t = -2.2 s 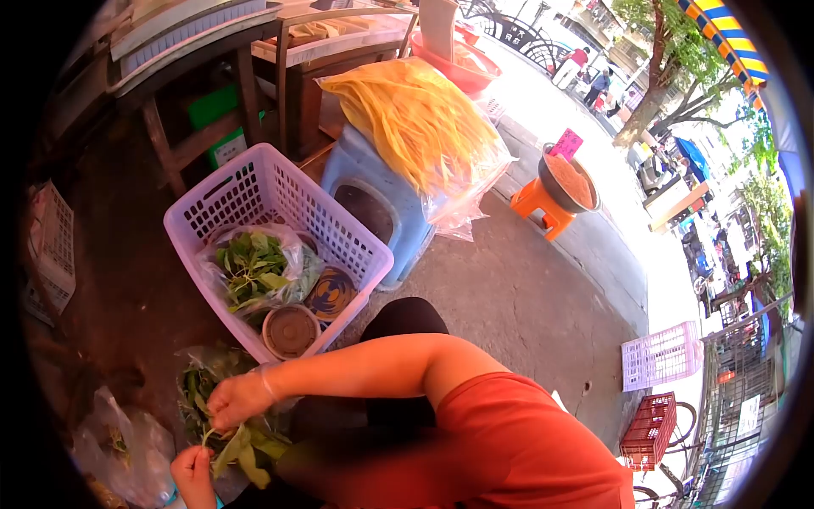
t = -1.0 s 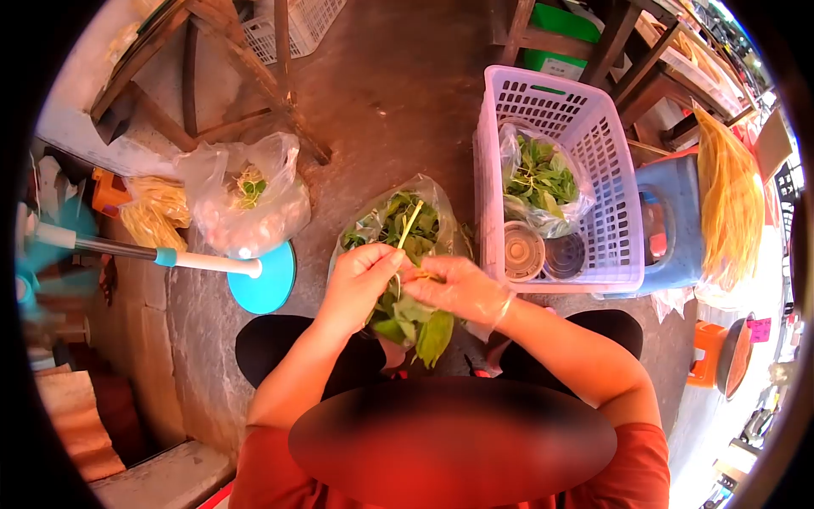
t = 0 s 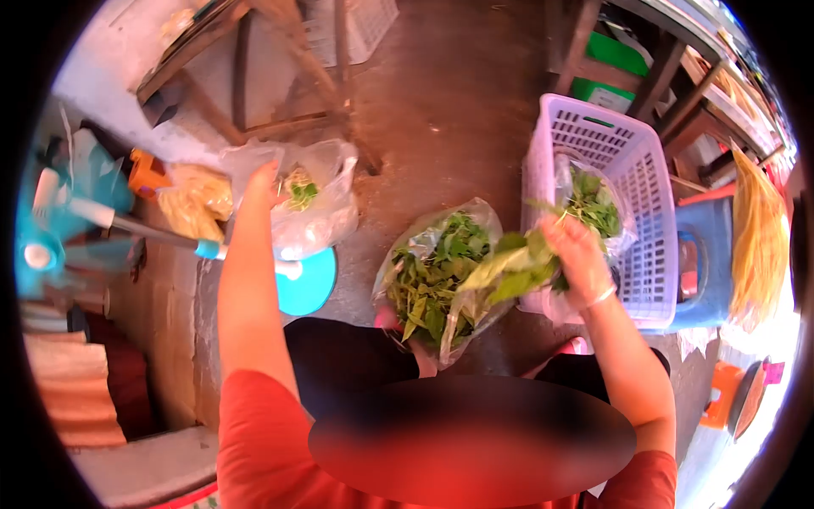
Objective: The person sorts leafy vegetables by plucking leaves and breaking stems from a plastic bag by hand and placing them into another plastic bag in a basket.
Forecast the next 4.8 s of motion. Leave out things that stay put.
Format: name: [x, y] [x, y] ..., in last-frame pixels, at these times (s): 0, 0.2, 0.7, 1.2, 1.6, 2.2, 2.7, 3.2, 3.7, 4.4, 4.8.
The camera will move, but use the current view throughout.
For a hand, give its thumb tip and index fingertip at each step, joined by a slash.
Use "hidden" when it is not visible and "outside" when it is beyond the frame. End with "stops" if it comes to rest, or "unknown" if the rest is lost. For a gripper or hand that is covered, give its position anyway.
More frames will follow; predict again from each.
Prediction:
small clear plastic bag of leaves: [593, 207] [593, 207] [599, 212] [624, 224] [628, 275] [629, 275] [624, 278] [610, 272] stops
bunch of green leaves: [519, 265] [632, 170] [587, 197] hidden hidden hidden hidden hidden hidden hidden hidden
left hand: [276, 158]/[273, 168] [324, 143]/[319, 136] [579, 187]/[566, 155] [663, 169]/[665, 175] [647, 264]/[640, 228] [636, 252]/[633, 217] [614, 286]/[627, 272] [426, 282]/[435, 272] [414, 279]/[419, 271] [446, 286]/[444, 273] [436, 269]/[439, 268]
right hand: [546, 227]/[535, 223] [659, 173]/[657, 160] [584, 202]/[588, 200] [609, 228]/[608, 222] [626, 287]/[626, 272] [613, 298]/[606, 293] [634, 281]/[626, 272] [544, 240]/[546, 236] [490, 304]/[495, 300] [468, 275]/[471, 261] [474, 282]/[473, 260]

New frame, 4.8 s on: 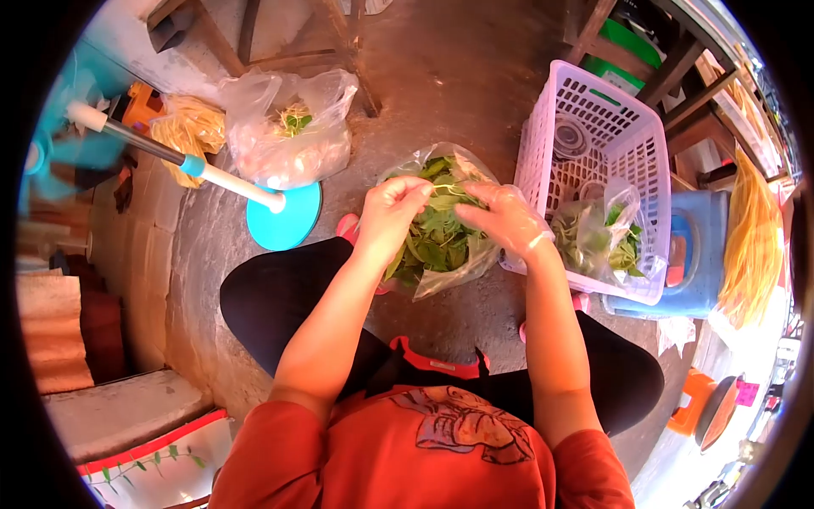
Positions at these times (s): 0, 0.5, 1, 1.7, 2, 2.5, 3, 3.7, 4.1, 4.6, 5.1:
bunch of green leaves: [448, 204] [445, 209] [441, 205] [467, 203] [480, 203] [455, 227] [493, 212] [494, 202] [488, 213] [473, 201] [469, 217]
left hand: [427, 188]/[430, 190] [423, 186]/[426, 187] [410, 177]/[417, 175] [433, 226]/[422, 229] [429, 222]/[422, 224] [455, 212]/[458, 210] [426, 253]/[431, 249] [425, 238]/[427, 231] [439, 215]/[436, 209] [446, 200]/[446, 189] [452, 207]/[451, 203]
right hand: [465, 207]/[466, 188] [457, 185]/[454, 182] [452, 182]/[444, 184] [488, 190]/[484, 195] [506, 184]/[498, 176] [453, 183]/[448, 180] [507, 170]/[500, 168] [496, 178]/[494, 183] [480, 195]/[477, 180] [475, 204]/[467, 195] [469, 204]/[470, 190]

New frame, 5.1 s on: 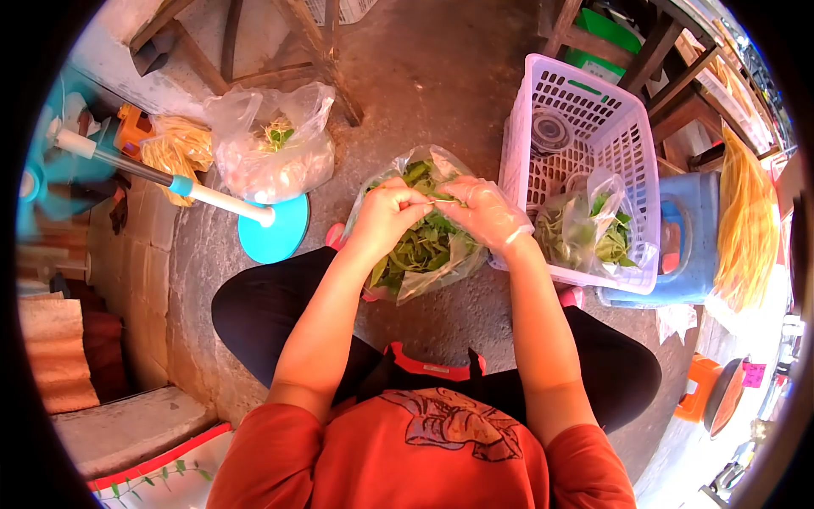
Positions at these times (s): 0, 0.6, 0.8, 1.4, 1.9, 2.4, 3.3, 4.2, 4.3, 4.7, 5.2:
bunch of green leaves: [445, 219] [447, 222] [439, 252] [447, 211] [438, 223] [452, 206] [452, 210] [421, 224] [423, 223] [421, 231] [451, 213]
handful of stem pieces: hidden hidden hidden hidden hidden [390, 200] hidden [381, 200] [383, 197] [393, 189] [375, 190]
left hand: [428, 210]/[426, 206] [408, 214]/[412, 216] [397, 205]/[398, 197] [420, 220]/[428, 207] [413, 211]/[412, 204] [391, 175]/[394, 183] [376, 242]/[367, 240] [398, 206]/[396, 217] [397, 201]/[395, 215] [404, 189]/[406, 205] [385, 191]/[388, 201]
right hand: [443, 206]/[444, 191] [441, 219]/[443, 215] [430, 266]/[429, 254] [455, 195]/[446, 190] [445, 208]/[436, 195] [454, 170]/[451, 170] [455, 186]/[456, 181] [426, 209]/[418, 196] [430, 193]/[426, 182] [419, 195]/[423, 191] [461, 181]/[461, 184]

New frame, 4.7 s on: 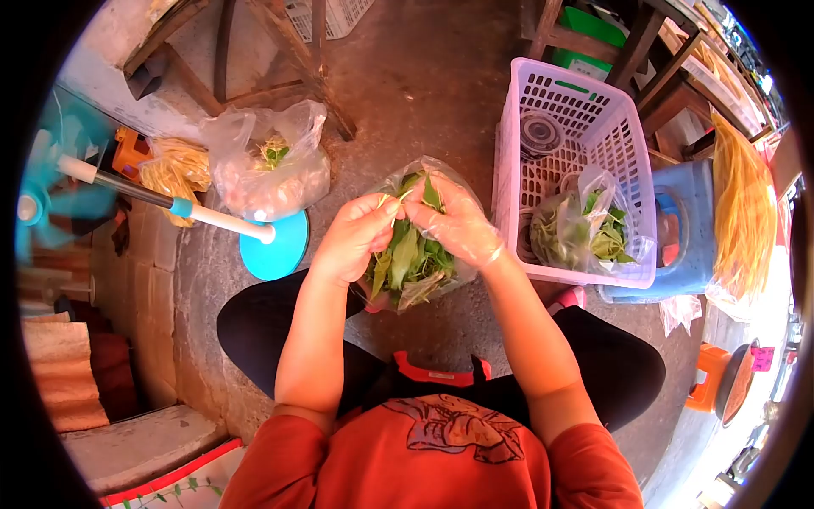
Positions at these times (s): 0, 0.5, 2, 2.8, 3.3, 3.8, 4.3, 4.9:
bunch of green leaves: [413, 242] [445, 222] [412, 240] [415, 239] [429, 238] [537, 183] [604, 239] hidden
handful of stem pieces: [384, 202] [368, 204] [389, 217] [381, 206] [383, 201] [372, 184] [372, 212] [307, 179]
left hand: [395, 202]/[398, 218] [378, 204]/[381, 215] [402, 226]/[401, 228] [407, 203]/[408, 214] [406, 190]/[411, 203] [375, 183]/[386, 194] [365, 184]/[372, 193] [294, 160]/[295, 169]
right hand: [410, 207]/[414, 203] [452, 190]/[452, 192] [436, 217]/[426, 199] [422, 201]/[419, 179] [426, 205]/[425, 201] [547, 148]/[552, 154] [611, 216]/[612, 210] [633, 202]/[628, 195]

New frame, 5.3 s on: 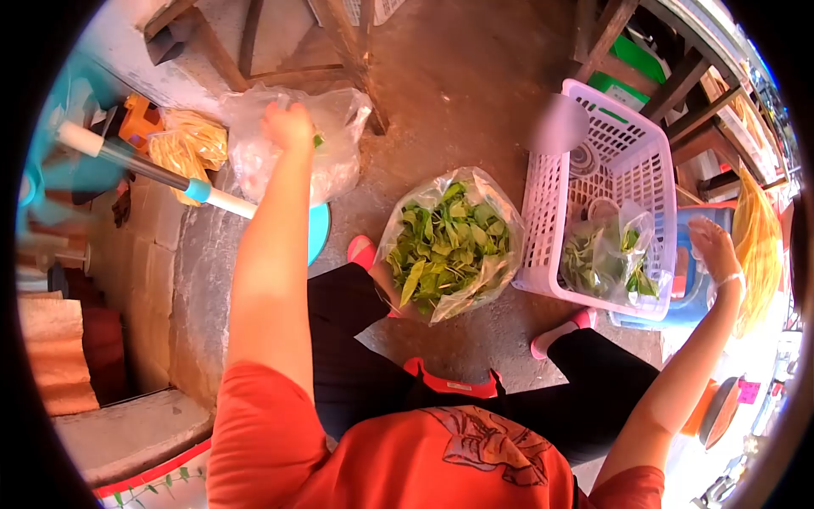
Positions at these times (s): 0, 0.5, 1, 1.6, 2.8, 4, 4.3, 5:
bunch of green leaves: hidden hidden [466, 243] [466, 268] [484, 287] [485, 268] [499, 256] [543, 232]
handful of stem pieces: hidden hidden hidden hidden hidden [465, 209] [473, 210] [446, 220]
left hand: [291, 100]/[288, 101] [412, 251]/[410, 241] [468, 284]/[461, 275] [451, 233]/[452, 224] [418, 177]/[424, 187] [463, 212]/[460, 224] [470, 213]/[469, 228] [458, 228]/[448, 240]
right hand: [693, 232]/[690, 231] [610, 195]/[599, 184] [466, 236]/[467, 236] [486, 263]/[481, 251] [472, 242]/[459, 244] [477, 229]/[474, 226] [507, 206]/[505, 201] [570, 187]/[563, 186]

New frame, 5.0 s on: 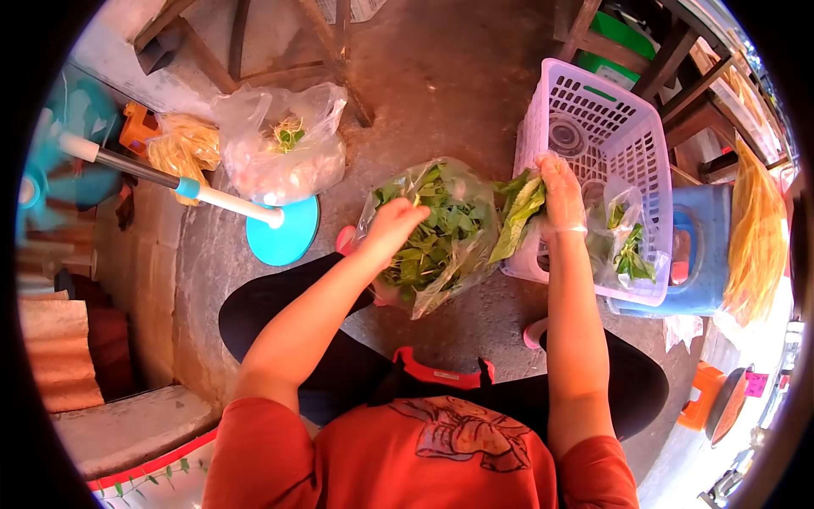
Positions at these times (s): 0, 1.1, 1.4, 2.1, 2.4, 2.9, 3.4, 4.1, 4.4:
bunch of green leaves: [516, 210] [481, 256] [472, 242] [471, 247] [461, 255] [457, 253] [443, 261] [490, 252] [475, 267]
handful of stem pieces: [416, 202] [403, 220] [392, 186] [430, 197] [419, 187] [421, 186] [411, 166] [417, 240] [423, 248]
left hand: [428, 210]/[420, 223] [405, 244]/[413, 238] [401, 209]/[399, 184] [438, 215]/[435, 212] [436, 206]/[437, 201] [432, 203]/[436, 199] [430, 173]/[432, 177] [416, 242]/[410, 234] [420, 249]/[418, 242]
right hand: [542, 162]/[535, 161] [465, 225]/[453, 200] [474, 210]/[469, 199] [474, 185]/[478, 182] [450, 199]/[453, 202] [462, 189]/[461, 188] [439, 204]/[436, 206] [485, 195]/[485, 195] [461, 229]/[459, 223]

